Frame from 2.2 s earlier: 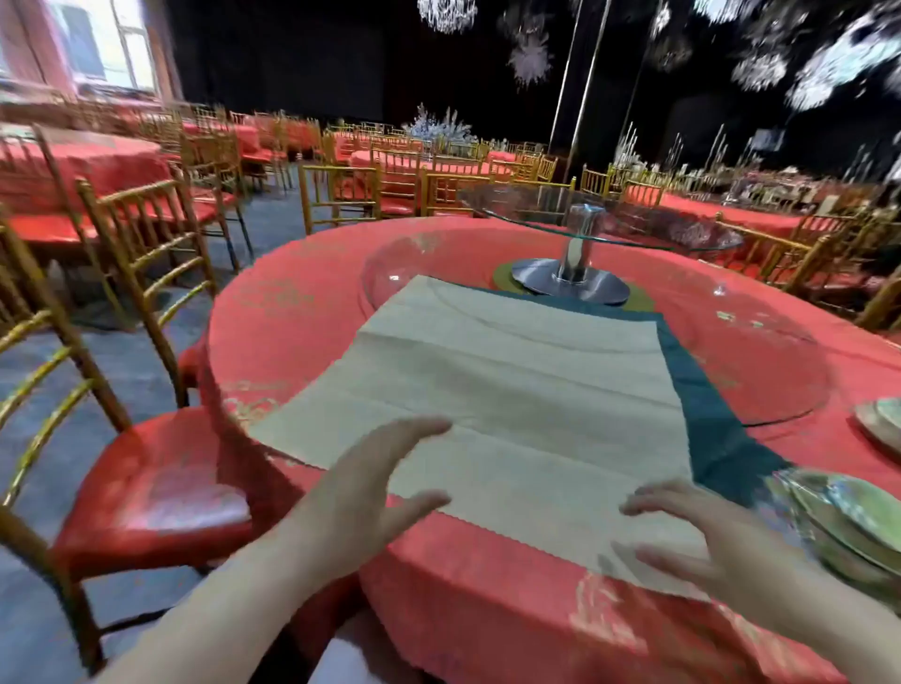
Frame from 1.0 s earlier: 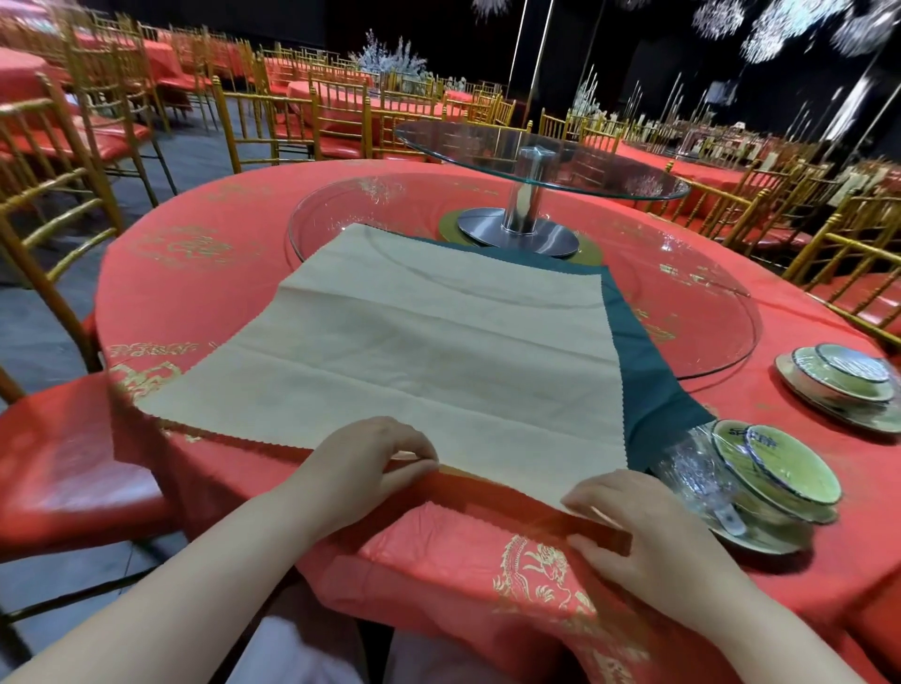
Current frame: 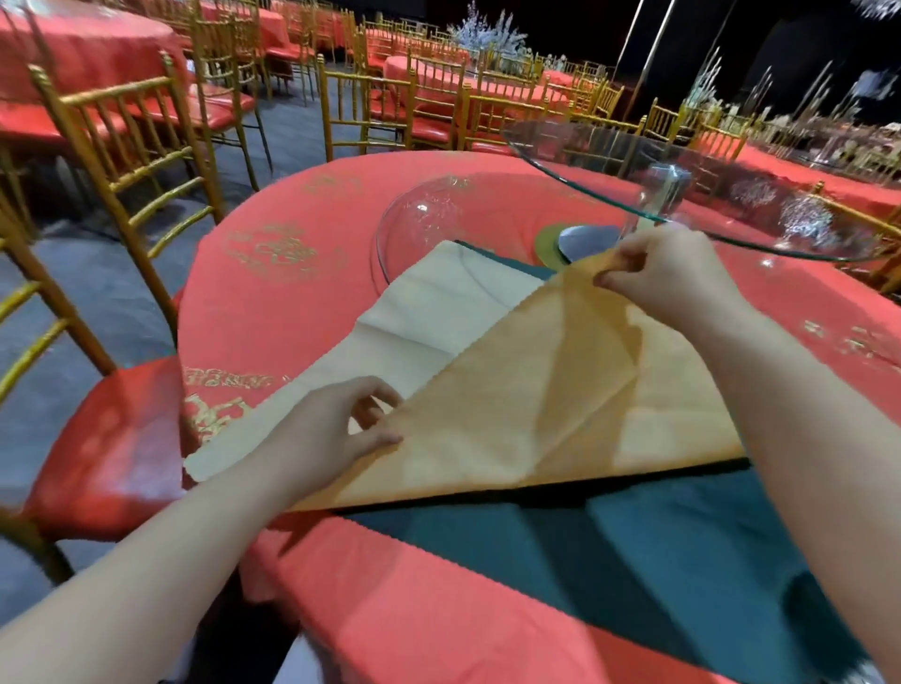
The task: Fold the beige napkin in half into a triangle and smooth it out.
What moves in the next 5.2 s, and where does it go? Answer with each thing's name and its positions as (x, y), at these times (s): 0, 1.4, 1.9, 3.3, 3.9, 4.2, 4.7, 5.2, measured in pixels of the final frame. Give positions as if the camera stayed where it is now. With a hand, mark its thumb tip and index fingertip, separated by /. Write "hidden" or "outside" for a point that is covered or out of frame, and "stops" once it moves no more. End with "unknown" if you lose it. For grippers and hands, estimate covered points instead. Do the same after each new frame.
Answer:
beige napkin: (507, 388) (465, 339) (469, 336) (452, 376) (468, 374) (464, 366) (478, 359) (473, 411)
left hand: (402, 435)/(402, 408) (369, 450)/(374, 384) (320, 435)/(324, 434) (299, 481)/(291, 445) (346, 473)/(351, 444) (374, 480)/(371, 485) (261, 431)/(310, 415) (218, 434)/(264, 414)
right hand: (598, 278)/(609, 279) (549, 395)/(548, 356) (506, 386)/(501, 387) (315, 471)/(306, 416) (471, 448)/(457, 396) (526, 440)/(504, 401) (593, 428)/(563, 400) (595, 538)/(557, 527)

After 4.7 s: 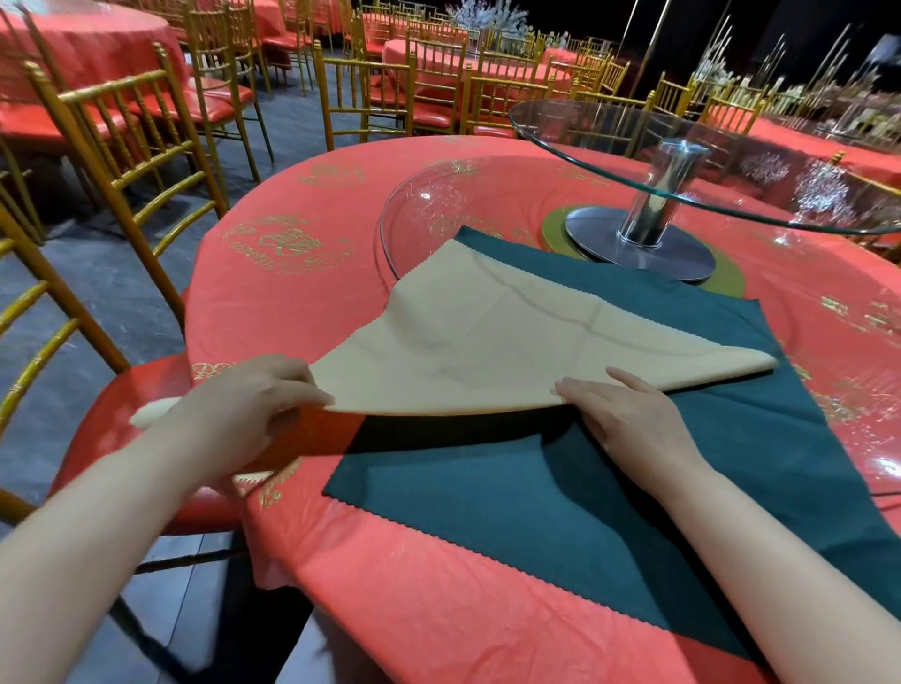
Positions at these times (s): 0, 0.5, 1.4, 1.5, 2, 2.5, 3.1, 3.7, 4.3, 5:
beige napkin: (486, 346) (482, 398) (492, 415) (488, 412) (500, 415) (492, 408) (470, 402) (479, 422) (498, 435) (503, 440)
left hand: (271, 423)/(319, 406) (229, 428)/(273, 406) (452, 515)/(443, 408) (449, 511)/(441, 405) (538, 555)/(549, 461) (562, 544)/(565, 452) (366, 479)/(399, 475) (536, 543)/(557, 460) (556, 561)/(575, 472) (590, 585)/(571, 459)
right hand: (604, 412)/(573, 385) (608, 522)/(569, 511) (544, 611)/(533, 516) (578, 606)/(560, 536) (728, 541)/(720, 487) (816, 520)/(814, 493) (744, 567)/(736, 531) outside/(779, 679) outside outside

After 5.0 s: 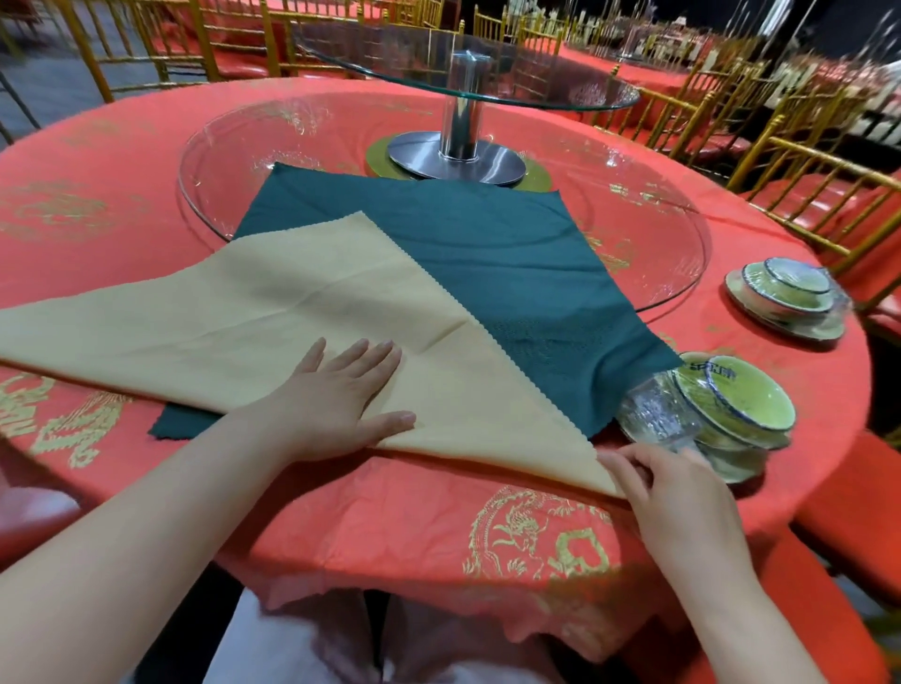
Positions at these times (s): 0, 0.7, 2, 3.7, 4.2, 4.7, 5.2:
beige napkin: (324, 331) (338, 333) (329, 337) (315, 334) (306, 326) (303, 331) (299, 321)
left hand: (413, 420)/(404, 342) (442, 411)/(432, 335) (428, 428)/(413, 356) (323, 391)/(325, 338) (90, 346)/(81, 304) (86, 352)/(61, 305) (380, 402)/(393, 350)
right hand: (597, 459)/(601, 469) (604, 471)/(615, 488) (388, 480)/(421, 395) (343, 517)/(360, 403) (328, 483)/(365, 397) (332, 499)/(366, 426) (345, 515)/(365, 407)

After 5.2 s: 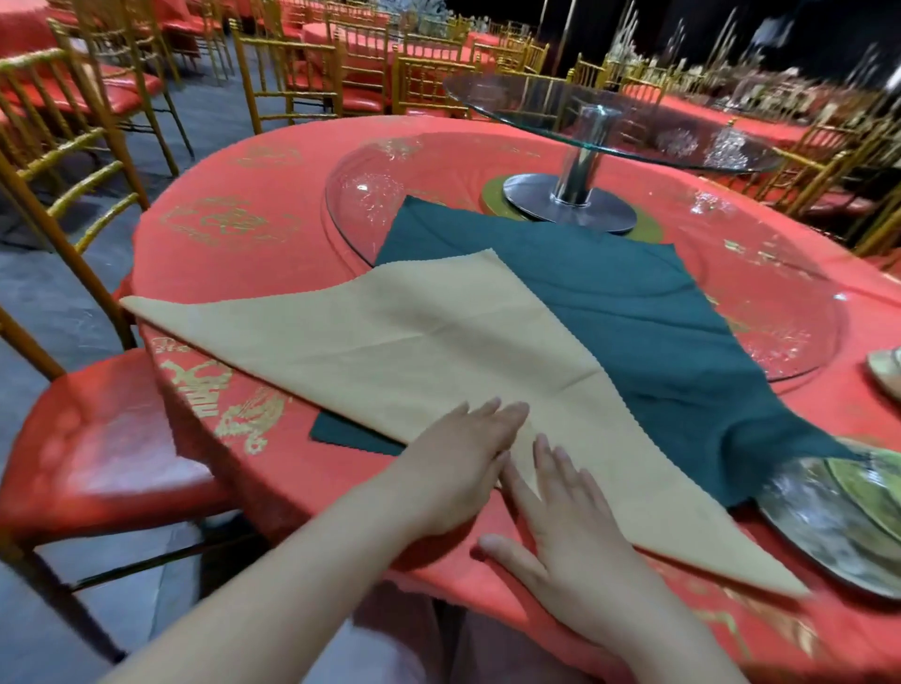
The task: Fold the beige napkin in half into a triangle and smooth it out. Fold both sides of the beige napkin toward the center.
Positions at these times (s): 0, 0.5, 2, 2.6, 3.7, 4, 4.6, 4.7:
beige napkin: (450, 353) (476, 369) (513, 445) (454, 414) (458, 416) (455, 416) (467, 419) (467, 420)
left hand: (510, 439)/(524, 390) (538, 484)/(543, 410) (570, 556)/(569, 549) (502, 486)/(487, 395) (483, 514)/(500, 428) (470, 516)/(479, 474) (485, 571)/(498, 444) (476, 576)/(498, 448)
right hand: (500, 551)/(500, 443) (765, 637)/(682, 518) (704, 351)/(700, 352) (564, 322)/(566, 332) (581, 333)/(585, 334) (565, 324)/(584, 319) (494, 532)/(500, 441) (502, 534)/(498, 438)

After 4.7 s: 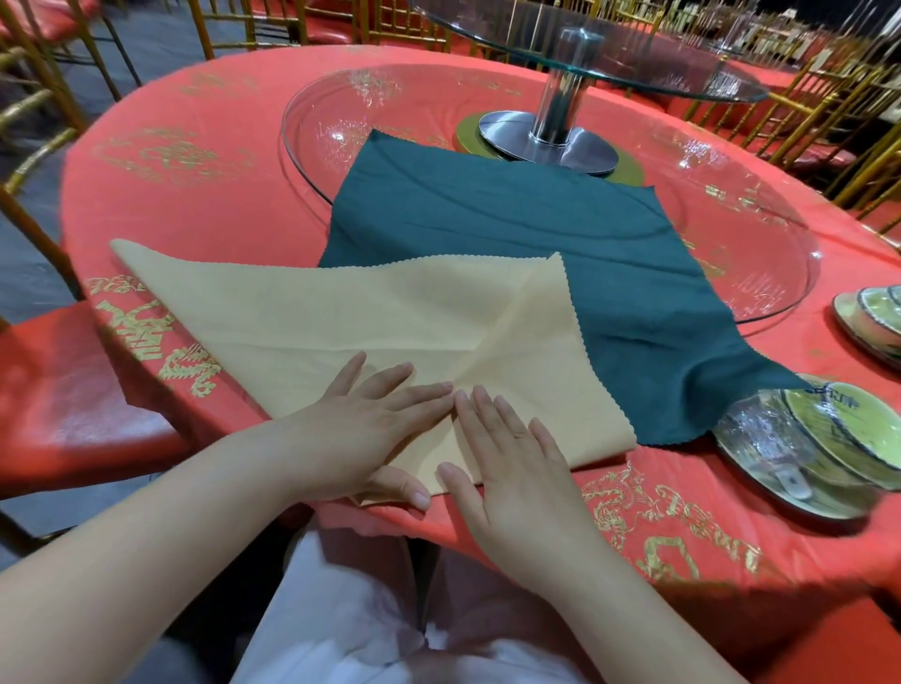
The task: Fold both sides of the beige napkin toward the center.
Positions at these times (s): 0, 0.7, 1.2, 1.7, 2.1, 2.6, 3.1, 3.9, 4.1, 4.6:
beige napkin: (427, 357) (422, 361) (421, 359) (416, 364) (419, 361) (433, 375) (470, 373) (457, 372) (456, 371) (467, 375)
left hand: (432, 509)/(460, 387) (419, 514)/(459, 390) (406, 469)/(428, 364) (243, 400)/(259, 367) (213, 370)/(237, 358) (305, 283)/(312, 291) (463, 319)/(463, 319) (363, 432)/(368, 397) (388, 472)/(364, 392) (411, 510)/(364, 408)
right hand: (459, 467)/(461, 377) (594, 434)/(585, 384) (463, 447)/(442, 424) (269, 448)/(286, 439) (288, 424)/(292, 440) (294, 444)/(310, 424) (405, 486)/(439, 422) (495, 249)/(518, 231) (494, 240)/(511, 221) (518, 250)/(526, 229)

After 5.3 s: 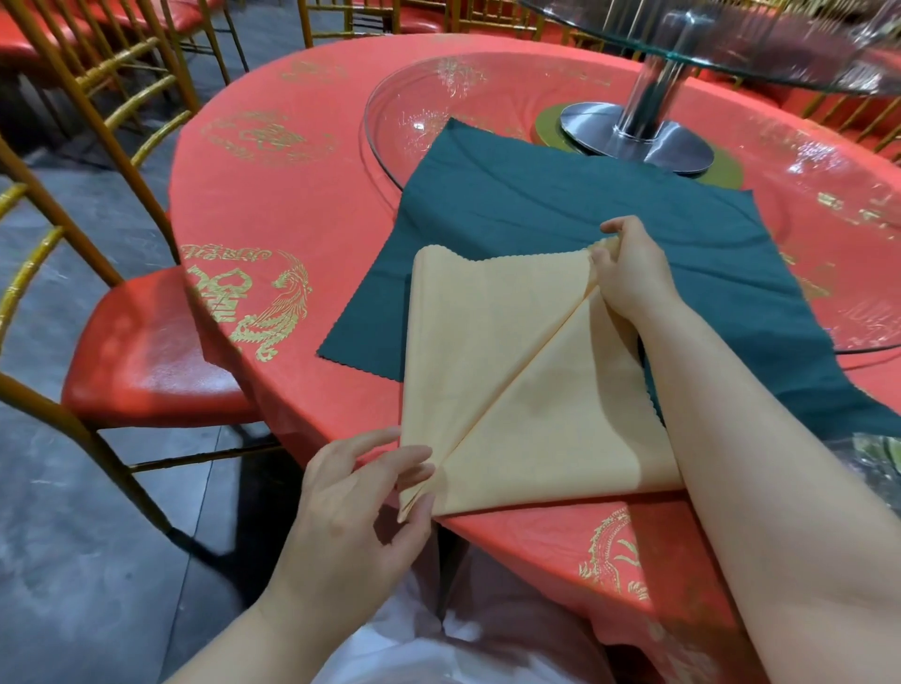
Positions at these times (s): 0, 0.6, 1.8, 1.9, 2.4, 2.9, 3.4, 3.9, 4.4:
left hand: (429, 494)/(428, 454) (499, 427)/(467, 334) (439, 399)/(437, 283) (436, 393)/(436, 274) (476, 438)/(475, 335) (470, 473)/(475, 375) (465, 470)/(482, 409) (464, 481)/(484, 423) (445, 347)/(452, 295)
right hand: (604, 244)/(606, 226) (602, 252)/(607, 236) (465, 395)/(455, 335) (459, 397)/(455, 335) (456, 397)/(453, 336) (511, 370)/(496, 326) (486, 404)/(472, 343) (534, 345)/(518, 304) (424, 439)/(442, 358)

